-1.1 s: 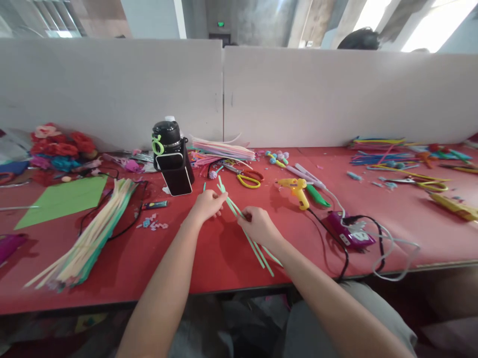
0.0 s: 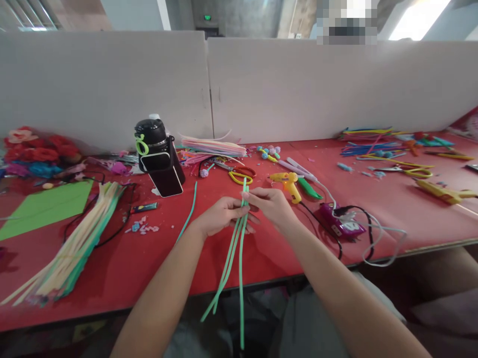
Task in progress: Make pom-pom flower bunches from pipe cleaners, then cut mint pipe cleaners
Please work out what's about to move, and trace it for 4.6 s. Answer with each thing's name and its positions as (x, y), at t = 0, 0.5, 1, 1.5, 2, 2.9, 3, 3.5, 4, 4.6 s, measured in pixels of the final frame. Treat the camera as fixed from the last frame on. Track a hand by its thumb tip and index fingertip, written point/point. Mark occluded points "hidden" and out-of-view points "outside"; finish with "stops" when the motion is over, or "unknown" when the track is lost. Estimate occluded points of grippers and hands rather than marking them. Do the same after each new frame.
bunch of mint pipe cleaners: (237, 249) (240, 245) (247, 247) (245, 259) (244, 260) (243, 260) (244, 260) (243, 259) (239, 262) (211, 259)
left hand: (255, 209)/(258, 212) (256, 212)/(260, 217) (240, 192)/(241, 192) (240, 198)/(240, 199) (243, 197)/(242, 197) (246, 196)/(243, 197) (246, 197)/(244, 199) (244, 196)/(242, 199) (248, 200)/(242, 205) (247, 201)/(243, 205)
right hand: (242, 194)/(244, 201) (246, 189)/(247, 194) (243, 193)/(244, 201) (235, 203)/(239, 207) (235, 204)/(242, 209) (239, 203)/(239, 208) (240, 204)/(240, 210) (239, 203)/(239, 202) (239, 208)/(234, 198) (243, 199)/(245, 201)

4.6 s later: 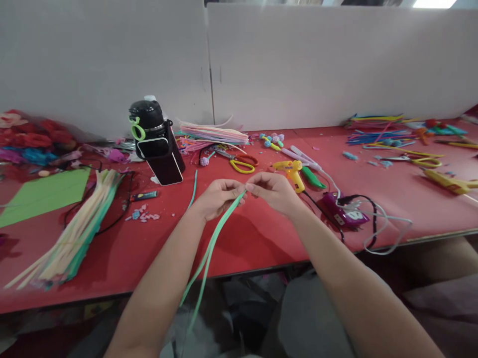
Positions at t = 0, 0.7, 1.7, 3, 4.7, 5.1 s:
bunch of mint pipe cleaners: (211, 247) (223, 236) (220, 237) (196, 228) (197, 227) (193, 226)
scissors with yellow and red handles: (235, 160) (235, 160) (235, 160) (235, 160) (237, 161) (253, 168)
left hand: (249, 188)/(245, 193) (252, 190)/(250, 192) (252, 189)/(251, 191) (242, 184)/(236, 192) (238, 186)/(234, 195) (230, 179)/(227, 188)
right hand: (244, 187)/(247, 189) (247, 182)/(248, 187) (246, 181)/(247, 185) (237, 181)/(238, 186) (236, 166)/(238, 163) (255, 180)/(259, 179)

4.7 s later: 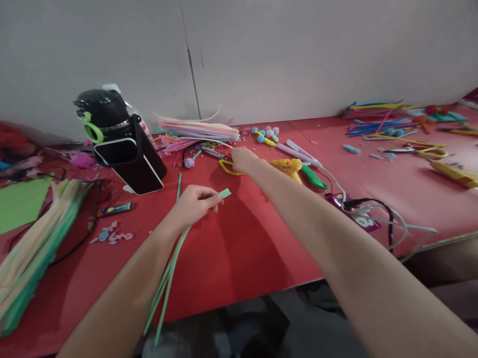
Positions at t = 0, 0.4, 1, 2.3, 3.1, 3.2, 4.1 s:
bunch of mint pipe cleaners: (176, 254) (171, 251) (185, 248) (187, 250) (187, 246) (186, 246) (180, 239)
scissors with yellow and red handles: (226, 162) (244, 172) (255, 223) (253, 221) (251, 211) stops
left hand: (227, 197)/(223, 207) (216, 189)/(214, 198) (218, 186)/(218, 193) (219, 190)/(220, 195) (222, 191)/(218, 192) stops
right hand: (226, 168)/(228, 164) (248, 185)/(253, 183) (247, 231)/(268, 230) (242, 227)/(270, 231) (273, 227)/(275, 231) (273, 227)/(275, 231) (260, 222)/(270, 227)

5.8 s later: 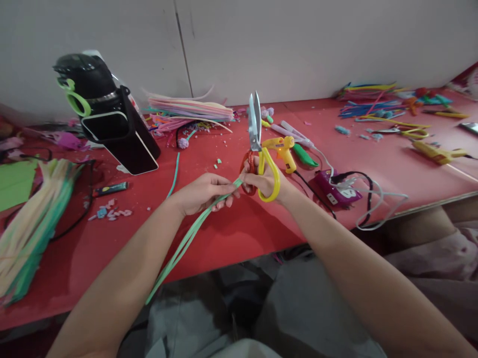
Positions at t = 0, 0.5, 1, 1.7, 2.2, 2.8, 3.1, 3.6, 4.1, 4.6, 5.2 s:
bunch of mint pipe cleaners: (194, 228) (205, 226) (201, 226) (200, 224) (188, 208) (190, 212) (189, 215) (191, 215) (190, 213) (191, 219) (196, 228)
scissors with yellow and red handles: (258, 153) (268, 149) (265, 150) (266, 149) (249, 186) (245, 189) (247, 192) (244, 184) (243, 183) (258, 168) (252, 162)
left hand: (240, 188)/(239, 197) (241, 189)/(242, 197) (244, 184)/(239, 194) (245, 179)/(238, 192) (205, 156)/(207, 164) (216, 161)/(216, 170) (219, 165)/(217, 175) (219, 173)/(213, 174) (218, 174)/(218, 176) (225, 176)/(225, 183) (237, 194)/(237, 198)
right hand: (239, 178)/(248, 173) (247, 174)/(257, 167) (244, 174)/(256, 169) (243, 172)/(256, 169) (239, 199)/(261, 201) (235, 197)/(255, 205) (235, 199)/(261, 211) (230, 189)/(257, 207) (229, 191)/(256, 207) (239, 180)/(254, 197) (231, 182)/(243, 185)

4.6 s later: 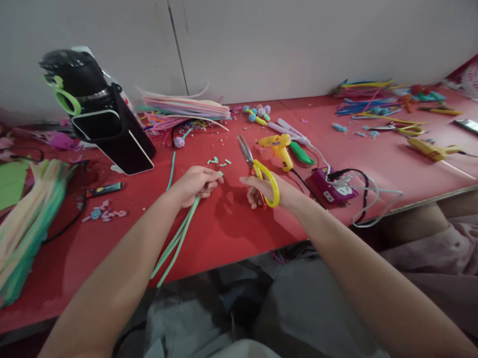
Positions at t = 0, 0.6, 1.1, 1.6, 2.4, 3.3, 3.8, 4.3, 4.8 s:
bunch of mint pipe cleaners: (187, 220) (192, 229) (194, 225) (185, 208) (186, 212) (188, 213) (186, 214) (172, 213) (166, 211)
scissors with yellow and red handles: (255, 167) (248, 161) (254, 156) (253, 191) (243, 191) (242, 185) (242, 186) (270, 168) (244, 144)
left hand: (222, 176)/(222, 183) (234, 194)/(233, 197) (233, 188)/(230, 196) (205, 160)/(207, 167) (214, 167)/(212, 175) (215, 174)/(216, 176) (216, 175)/(215, 179) (200, 168)/(203, 176) (193, 165)/(194, 175)
right hand: (236, 179)/(250, 196) (227, 181)/(239, 184) (227, 172)/(248, 173) (243, 200)/(267, 207) (233, 199)/(257, 208) (229, 193)/(254, 208) (231, 193)/(256, 205) (271, 177)/(280, 176) (239, 158)/(244, 160)

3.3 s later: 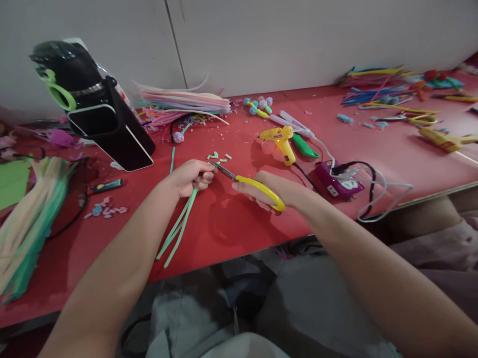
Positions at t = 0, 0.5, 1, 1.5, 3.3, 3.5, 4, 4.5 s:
bunch of mint pipe cleaners: (187, 209) (185, 210) (171, 208) (165, 207) (166, 217) (173, 211) (183, 213) (183, 213)
scissors with yellow and red handles: (241, 180) (241, 180) (271, 162) (244, 137) (254, 159) (252, 153) (234, 153) (238, 150)
left hand: (214, 169)/(214, 171) (215, 170)/(214, 174) (198, 162)/(202, 171) (191, 160)/(193, 170) (196, 167)/(197, 177) (208, 165)/(209, 176) (223, 181)/(220, 188) (225, 179)/(223, 190)
right hand: (228, 188)/(254, 203) (230, 188)/(256, 200) (272, 171)/(281, 170) (238, 152)/(244, 154) (251, 165)/(270, 168) (234, 166)/(259, 171) (208, 172)/(231, 169) (212, 168)/(233, 164)

